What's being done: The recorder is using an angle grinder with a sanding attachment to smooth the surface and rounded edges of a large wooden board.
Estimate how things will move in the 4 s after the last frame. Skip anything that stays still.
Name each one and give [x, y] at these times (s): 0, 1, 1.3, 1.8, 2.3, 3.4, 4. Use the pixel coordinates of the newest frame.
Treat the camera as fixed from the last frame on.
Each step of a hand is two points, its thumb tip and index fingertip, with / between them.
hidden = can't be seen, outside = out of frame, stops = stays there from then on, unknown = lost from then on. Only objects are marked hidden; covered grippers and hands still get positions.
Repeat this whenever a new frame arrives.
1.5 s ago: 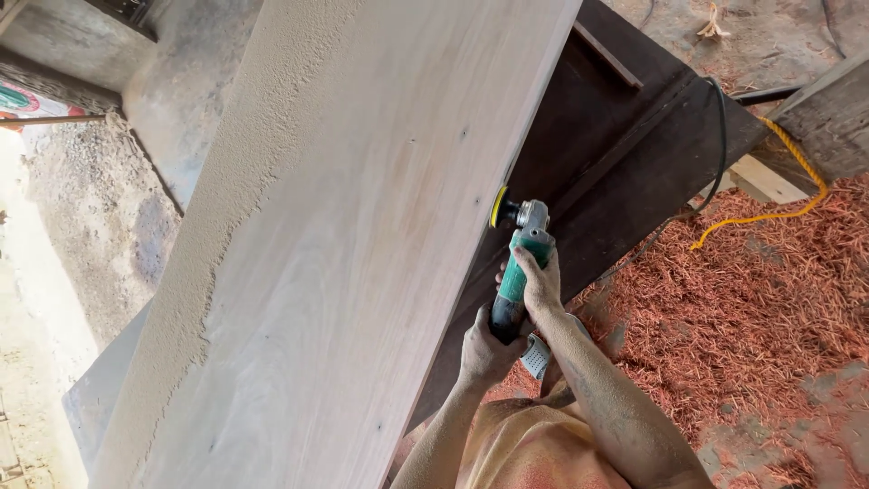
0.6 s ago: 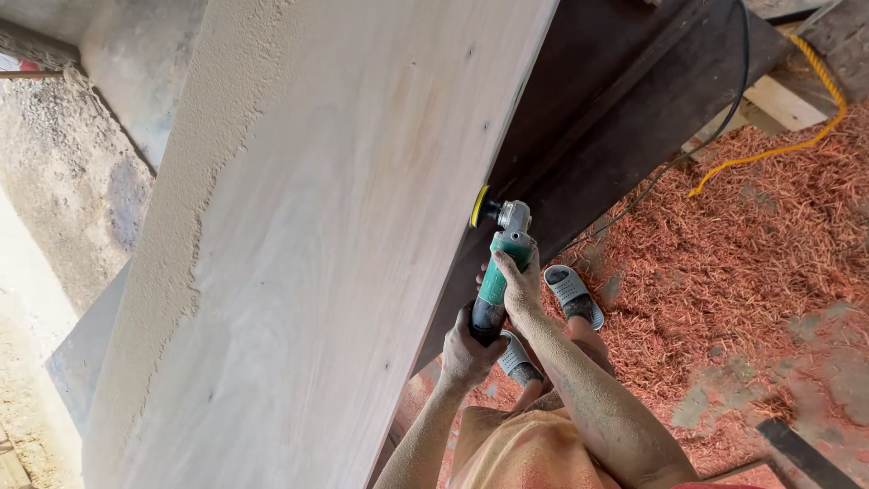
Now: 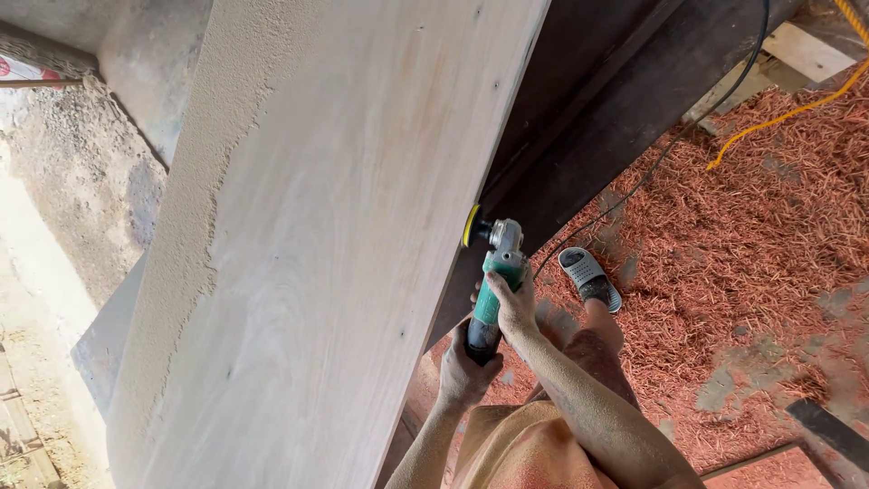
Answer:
green angle grinder with sanding disc: [493, 288] [533, 179] [550, 119] [536, 171] [517, 231] [485, 316] [472, 338]
left hand: [500, 358]/[477, 321] [538, 252]/[512, 227] [556, 199]/[523, 176] [542, 247]/[513, 223] [521, 306]/[495, 273] [488, 393]/[465, 350] [477, 417]/[455, 374]
right hand: [489, 275]/[502, 261] [528, 161]/[541, 152] [550, 99]/[557, 99] [533, 152]/[540, 146] [512, 213]/[523, 201] [480, 301]/[492, 285] [471, 326]/[482, 307]

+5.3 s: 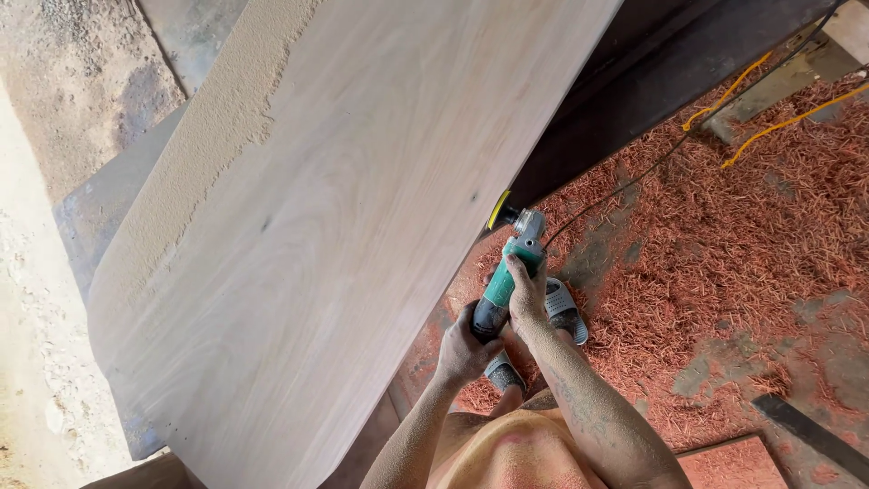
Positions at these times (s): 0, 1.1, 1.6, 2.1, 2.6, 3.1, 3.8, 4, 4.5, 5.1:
green angle grinder with sanding disc: [508, 273] [534, 268] [559, 210] [526, 258] [489, 315] [471, 344] [449, 381] [441, 393] [424, 427] [435, 410]
left hand: [499, 345]/[481, 301] [524, 338]/[505, 296] [558, 285]/[532, 248] [525, 329]/[501, 289] [483, 389]/[464, 346] [462, 417]/[444, 370] [439, 455]/[424, 407] [433, 470]/[417, 421] outside/[403, 456] [430, 486]/[415, 439]
right hand: [509, 257]/[520, 245] [539, 247]/[547, 237] [561, 193]/[567, 187] [527, 240]/[532, 233] [489, 299]/[498, 288] [469, 328]/[482, 313] [447, 366]/[461, 349] [440, 380]/[455, 362] [421, 418]/[434, 400] [431, 400]/[446, 381]

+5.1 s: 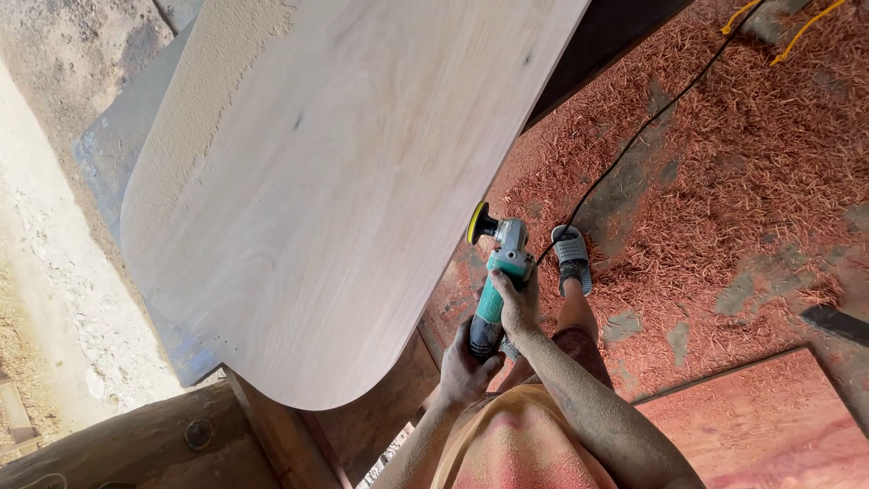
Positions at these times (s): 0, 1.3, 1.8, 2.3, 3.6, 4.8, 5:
green angle grinder with sanding disc: [498, 285] [569, 127] [513, 247] [476, 330] [469, 321] [458, 340] [448, 356]
left hand: [500, 357]/[478, 317] [563, 205]/[535, 169] [508, 320]/[484, 278] [479, 404]/[459, 362] [472, 379]/[444, 352] [456, 402]/[432, 370] [450, 417]/[426, 388]
right hand: [494, 273]/[506, 258] [573, 106]/[577, 105] [513, 230]/[526, 218] [470, 321]/[480, 301] [467, 312]/[477, 299] [456, 330]/[466, 318] [447, 349]/[458, 334]

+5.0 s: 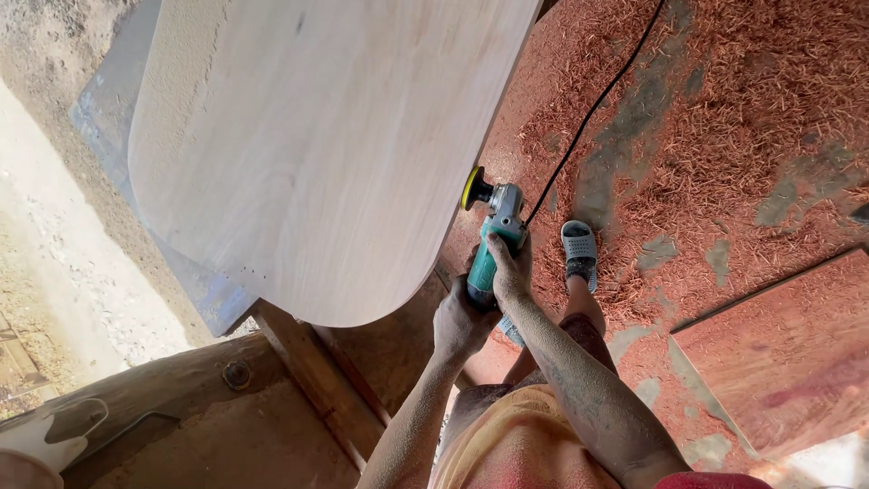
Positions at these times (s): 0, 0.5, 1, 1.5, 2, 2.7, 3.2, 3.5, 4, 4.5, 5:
green angle grinder with sanding disc: [493, 244] [485, 270] [476, 296] [472, 324] [483, 306] [458, 344] [485, 293] [475, 302] [452, 338] [467, 329] [447, 348]
left hand: [503, 304]/[473, 282] [496, 331]/[466, 304] [492, 357]/[464, 330] [493, 380]/[467, 354] [500, 366]/[470, 336] [481, 395]/[453, 364] [499, 355]/[469, 323] [489, 362]/[460, 334] [465, 386]/[441, 355] [477, 373]/[453, 340] [469, 385]/[454, 362]
right hand: [491, 236]/[500, 225] [481, 263]/[493, 248] [469, 294]/[483, 278] [463, 329]/[474, 308] [475, 309]/[487, 288] [448, 357]/[464, 326] [479, 295]/[491, 275] [468, 306]/[482, 284] [439, 350]/[462, 319] [455, 343]/[481, 308] [433, 370]/[461, 327]

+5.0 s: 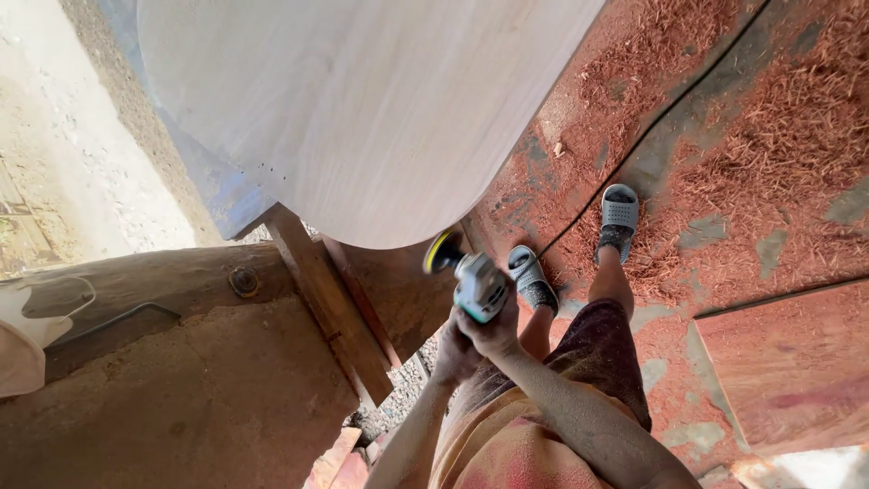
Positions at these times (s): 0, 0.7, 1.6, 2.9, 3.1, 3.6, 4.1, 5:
green angle grinder with sanding disc: [475, 292] [452, 332] [389, 319] [477, 288] [491, 281] [528, 249] [573, 200] outside
left hand: [492, 336]/[479, 309] [471, 344]/[448, 323] [375, 317]/[388, 303] [475, 284]/[475, 274] [490, 274]/[490, 265] [526, 241]/[524, 236] [572, 192]/[565, 190] outside
right hand: [458, 313]/[496, 272] [475, 344]/[464, 311] [419, 357]/[406, 301] [530, 312]/[487, 264] [544, 298]/[499, 251] [580, 266]/[526, 220] [627, 208]/[569, 170] [793, 31]/outside

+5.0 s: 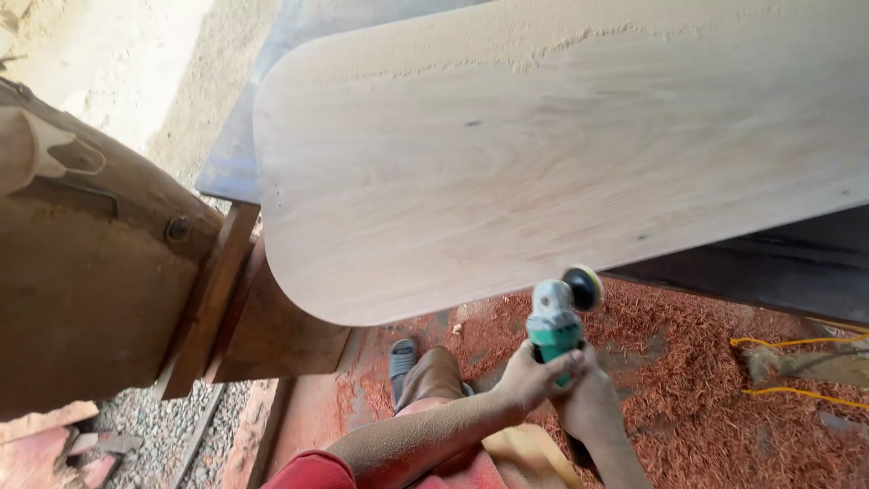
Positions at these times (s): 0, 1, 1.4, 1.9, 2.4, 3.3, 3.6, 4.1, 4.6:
green angle grinder with sanding disc: [557, 340] [583, 193] [615, 215] [561, 210] [667, 255] [496, 226] [351, 214] [261, 202] [276, 202]
left hand: [579, 365]/[563, 345] [416, 195]/[404, 161] [363, 239]/[374, 209] [399, 256]/[376, 212] [482, 203]/[448, 161] [382, 251]/[383, 255] [340, 206]/[368, 214] [258, 190]/[276, 202] [266, 185]/[286, 199]
right hand: [548, 380]/[570, 355] [573, 227]/[583, 198] [599, 243]/[599, 218] [548, 233]/[552, 218] [644, 267]/[655, 257] [494, 246]/[489, 228] [352, 233]/[362, 210] [269, 221]/[275, 215] [284, 216]/[293, 213]

